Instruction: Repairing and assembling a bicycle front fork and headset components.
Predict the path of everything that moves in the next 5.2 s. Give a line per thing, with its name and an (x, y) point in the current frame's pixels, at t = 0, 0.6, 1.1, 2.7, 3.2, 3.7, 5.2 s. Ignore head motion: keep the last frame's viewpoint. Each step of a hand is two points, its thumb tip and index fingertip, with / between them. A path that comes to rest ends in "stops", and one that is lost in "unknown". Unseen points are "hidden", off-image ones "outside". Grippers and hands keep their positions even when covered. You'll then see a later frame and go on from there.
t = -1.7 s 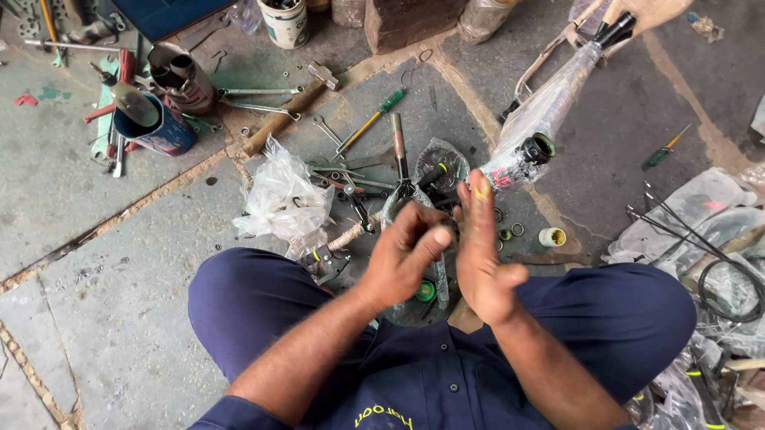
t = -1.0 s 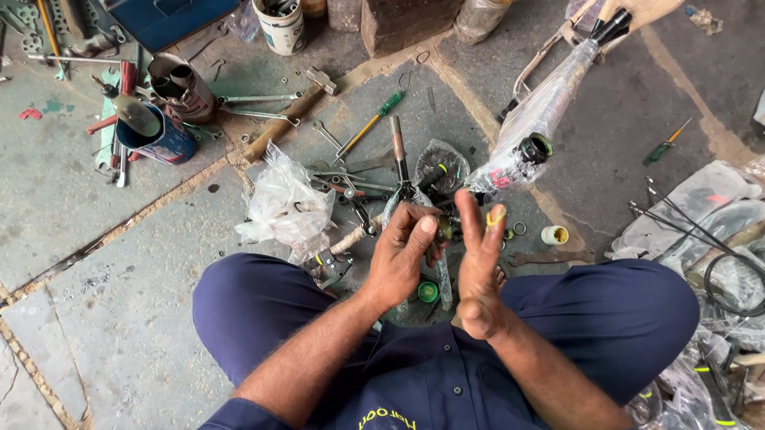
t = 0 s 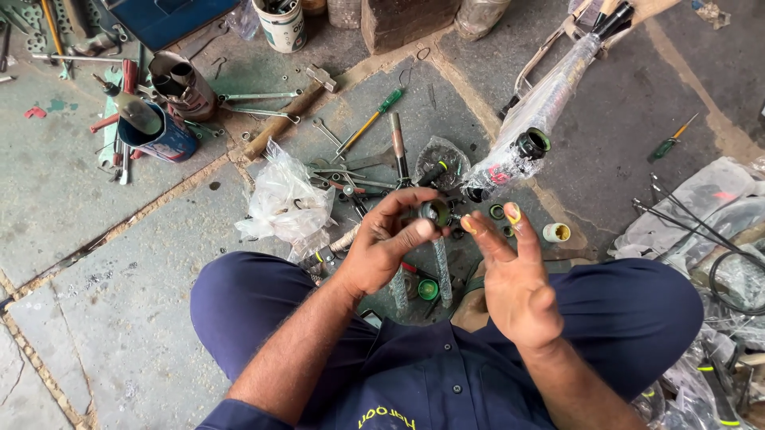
small white grease jar: (556, 233) (556, 233) (556, 233) (553, 233) (566, 207) (428, 207) (431, 194)
black threaded headset race: (435, 213) (422, 224) (439, 221) hidden hidden hidden hidden
left hand: (430, 229)/(433, 196) (412, 208)/(434, 215) (431, 234)/(440, 210) (434, 284)/(436, 266) unknown
right hand: (558, 285)/(507, 204) (424, 308)/(458, 239) (484, 319)/(488, 222) (543, 232)/(587, 205) (570, 194)/(613, 148) (451, 258)/(469, 190) (469, 258)/(452, 207)

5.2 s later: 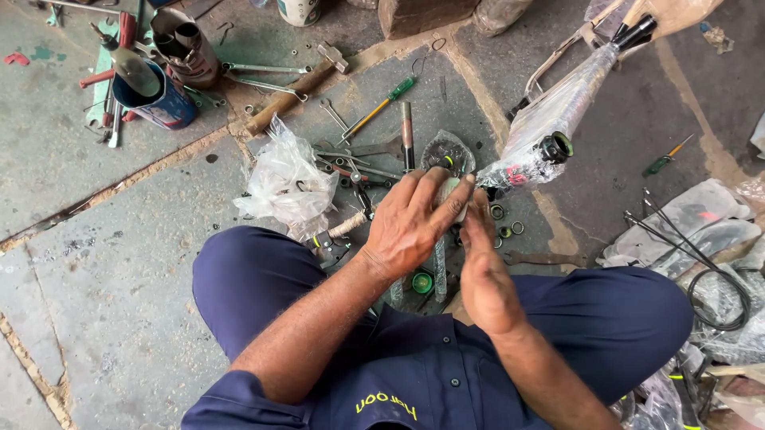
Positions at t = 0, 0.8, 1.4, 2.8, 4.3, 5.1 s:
small white grease jar: (452, 195) (447, 194) (453, 203) (444, 203) (451, 207) (457, 210)
left hand: (442, 210)/(470, 174) (440, 206)/(455, 161) (437, 209)/(468, 179) (450, 230)/(452, 166) (447, 232)/(460, 169) (441, 224)/(457, 164)
right hand: (485, 263)/(468, 209) (525, 244)/(464, 210) (455, 266)/(459, 218) (475, 289)/(501, 208) (499, 283)/(504, 200) (500, 250)/(480, 193)

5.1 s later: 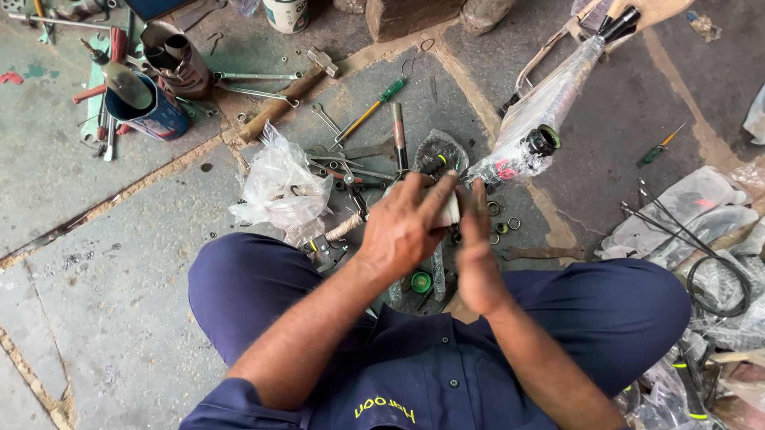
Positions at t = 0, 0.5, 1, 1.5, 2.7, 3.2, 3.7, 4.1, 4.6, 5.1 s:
small white grease jar: (446, 208) (437, 202) (438, 199) (438, 207) (613, 273) (528, 283) (553, 286) stops
green jar lid: (421, 282) (421, 282) (421, 282) (421, 282) (421, 282) (434, 272) (452, 260) (469, 247) (549, 301) (535, 296)
left hand: (432, 223)/(443, 163) (430, 219)/(443, 162) (440, 223)/(443, 161) (429, 222)/(442, 169) (414, 284)/(415, 273) (411, 282)/(410, 275) (410, 288)/(412, 274) (473, 260)/(476, 241) (534, 311)/(526, 260) (434, 251)/(429, 226)
right hand: (489, 246)/(469, 190) (456, 265)/(454, 208) (550, 255)/(474, 198) (464, 287)/(483, 204) (628, 285)/(688, 302) (524, 253)/(564, 245) (562, 277)/(603, 252) (587, 325)/(651, 291) (549, 320)/(589, 301) (523, 298)/(541, 285)

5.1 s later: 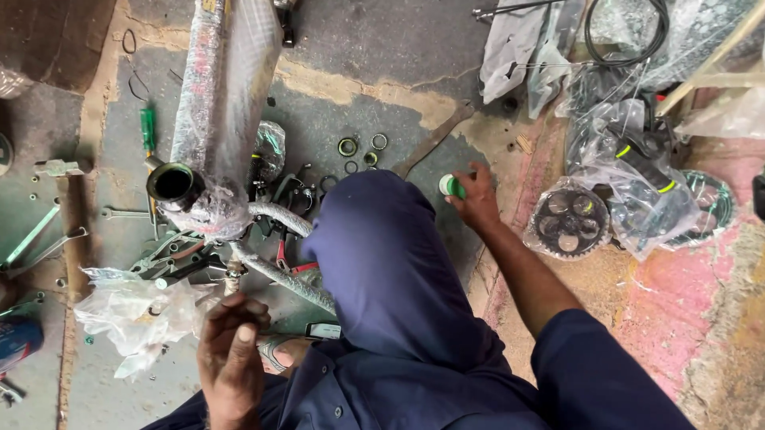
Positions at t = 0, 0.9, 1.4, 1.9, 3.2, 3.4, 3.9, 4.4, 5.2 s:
green jar lid: (457, 188) hidden hidden hidden (486, 166) (486, 166) hidden hidden hidden
plastic-wrapped bicycle fork: (233, 236) (233, 236) (233, 236) (240, 213) (101, 337) (141, 314) (130, 327) (130, 318) (111, 334)
ball bearing ring: (368, 175) (368, 175) (368, 175) (368, 175) (368, 175) hidden hidden hidden (175, 318)
left hand: (248, 332)/(240, 294) (283, 285)/(268, 271) (291, 258)/(281, 243) (281, 207)/(264, 217) (138, 332)/(155, 306) (179, 321)/(169, 298) (176, 328)/(177, 297) (179, 320)/(181, 294) (174, 333)/(152, 310)
right hand: (447, 199)/(453, 174) (399, 118)/(384, 98) (341, 84)/(250, 128) (281, 127)/(278, 112) (377, 171)/(391, 154) (387, 166)/(401, 151) (381, 166)/(396, 153) (376, 171)/(391, 161) (191, 317)/(189, 315)

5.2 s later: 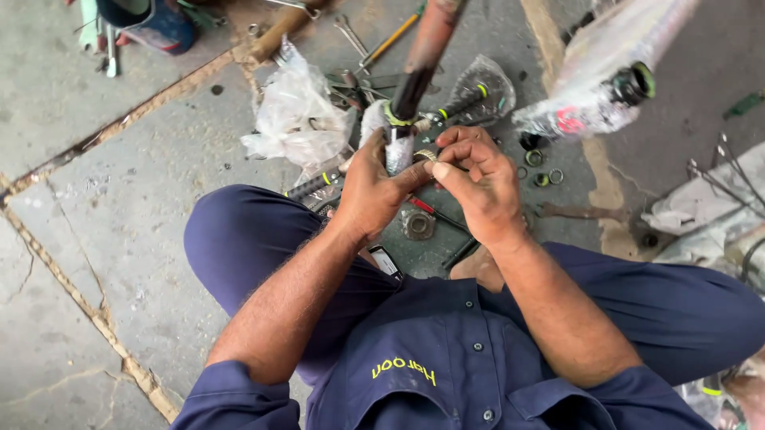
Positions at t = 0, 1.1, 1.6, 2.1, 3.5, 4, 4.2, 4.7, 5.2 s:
plastic-wrapped bicycle fork: (399, 122) (216, 112) (205, 124) (201, 113) (429, 141) (438, 155) (440, 159) (439, 181) (391, 173)
ball bearing ring: (426, 156) (189, 122) (131, 127) (126, 120) (754, 86) (439, 172) (437, 198) (439, 209) (403, 195)
red-handled pliers: (424, 207) outside hidden hidden hidden hidden hidden hidden hidden
left hand: (436, 168)/(409, 133) (253, 111)/(232, 95) (233, 119)/(222, 109) (229, 109)/(214, 99) (450, 192)/(434, 156) (454, 207)/(449, 170) (454, 212)/(448, 180) (438, 235)/(443, 200) (475, 202)/(467, 173)
right hand: (446, 168)/(447, 166) outside unknown

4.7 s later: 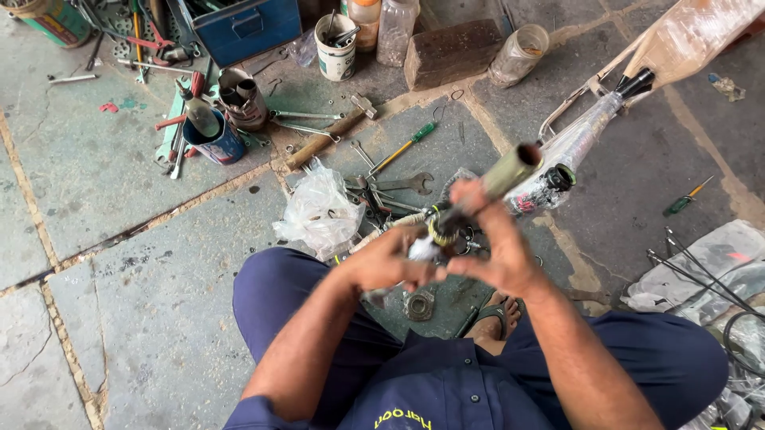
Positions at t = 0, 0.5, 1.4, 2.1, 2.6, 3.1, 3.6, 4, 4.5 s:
plastic-wrapped bicycle fork: (438, 232) (404, 225) (432, 210) (460, 195) (454, 178) (432, 170) (369, 191) (450, 143) (444, 138)
ball bearing ring: (439, 228) (401, 221) hidden hidden hidden hidden hidden hidden hidden
plastic-wrapped bicycle frame: (578, 135) (578, 135) (621, 108) (572, 119) (575, 110) (559, 110) (514, 133) (507, 134) (488, 130)
left hand: (439, 270)/(441, 249) (464, 242)/(457, 226) (443, 241)/(434, 246) (472, 232)/(455, 235) (465, 212)/(453, 216) (454, 191)/(429, 203) (407, 209)/(374, 193) (473, 159)/(459, 128) (463, 146)/(446, 125)
right hand: (449, 261)/(466, 190) (445, 266)/(450, 241) (654, 55)/(654, 74) (542, 105)/(554, 112) (564, 114)/(541, 105) (513, 125)/(510, 110) (439, 166)/(442, 145) (437, 165)/(442, 140) (542, 270)/(548, 253)

